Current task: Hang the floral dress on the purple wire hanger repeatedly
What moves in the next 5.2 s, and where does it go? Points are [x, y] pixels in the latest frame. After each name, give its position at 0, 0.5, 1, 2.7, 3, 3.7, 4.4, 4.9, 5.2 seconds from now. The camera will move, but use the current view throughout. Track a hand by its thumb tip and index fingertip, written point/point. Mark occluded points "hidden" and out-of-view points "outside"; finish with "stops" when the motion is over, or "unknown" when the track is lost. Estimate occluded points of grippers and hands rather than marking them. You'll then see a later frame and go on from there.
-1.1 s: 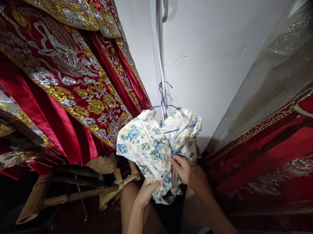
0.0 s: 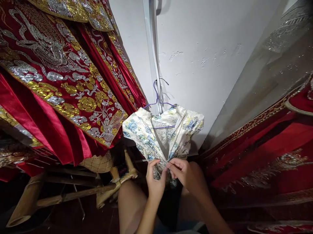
white floral dress: [163, 138] [163, 140] [164, 142] [157, 165] [157, 164] [157, 161] [167, 152] [167, 154] [161, 160]
left hand: [162, 167]/[158, 162] [172, 161]/[169, 166] [159, 125]/[158, 119] [176, 171]/[183, 172] [129, 157]/[126, 141] [135, 166]/[137, 169] [132, 130]/[134, 126] [123, 143]/[131, 136] [128, 154]/[136, 148]
right hand: [167, 164]/[169, 172] [164, 127]/[164, 133] [166, 120]/[166, 125] unknown

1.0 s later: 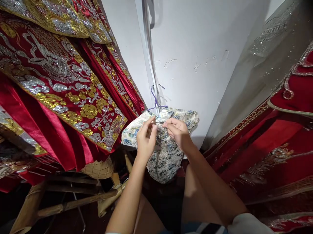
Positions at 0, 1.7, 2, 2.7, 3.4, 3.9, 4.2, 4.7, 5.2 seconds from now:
white floral dress: [163, 143] [157, 165] [158, 165] [158, 163] [167, 153] [167, 154] [161, 161] [152, 156] [159, 158]
purple wire hanger: [157, 108] [157, 108] [157, 108] [157, 108] [157, 108] [157, 108] [157, 108] [157, 108] [167, 115]
left hand: [158, 127]/[157, 121] [176, 170]/[183, 171] [130, 159]/[127, 144] [137, 168]/[139, 171] [133, 133]/[134, 130] [124, 146]/[131, 139] [129, 157]/[136, 150] [128, 118]/[130, 113] [143, 115]/[142, 122]

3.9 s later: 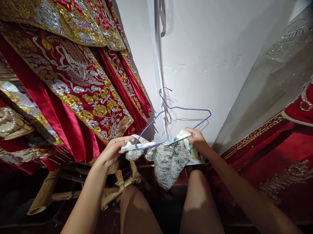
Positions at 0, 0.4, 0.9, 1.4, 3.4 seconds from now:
white floral dress: [169, 158] [162, 164] [154, 158] [161, 161] [170, 142]
purple wire hanger: [169, 121] [169, 121] [169, 121] [171, 119] [155, 106]
left hand: [128, 145]/[136, 139] [132, 156]/[139, 150] [134, 119]/[136, 115] [149, 117]/[147, 124] [140, 118]/[141, 120]
right hand: [187, 138]/[189, 138] [183, 137]/[185, 137] [178, 139]/[181, 141] [182, 143]/[175, 134] [207, 108]/[189, 94]

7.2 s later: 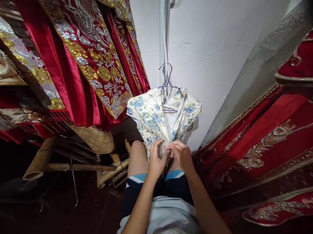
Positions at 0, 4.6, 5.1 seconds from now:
white floral dress: [164, 122] hidden [185, 164]

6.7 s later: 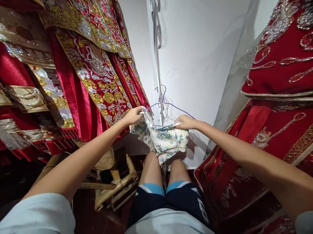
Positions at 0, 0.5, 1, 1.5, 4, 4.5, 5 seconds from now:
white floral dress: [164, 140] [168, 142] [170, 139] [169, 137] [157, 147] [158, 144] [159, 138]
purple wire hanger: [164, 112] [166, 108] [162, 107] [156, 109] stops
left hand: [142, 115]/[144, 114] [144, 112]/[146, 116] [146, 105]/[143, 110] [142, 114]/[137, 120] unknown
right hand: [174, 128]/[177, 129] [187, 116]/[190, 110] unknown

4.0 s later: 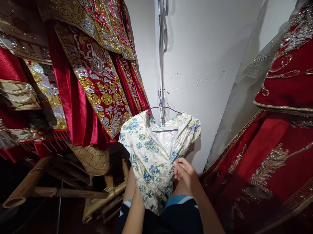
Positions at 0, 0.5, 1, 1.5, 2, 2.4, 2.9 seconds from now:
white floral dress: [156, 156] [158, 152] [159, 146] [160, 143] [161, 142] [162, 149] [157, 138]

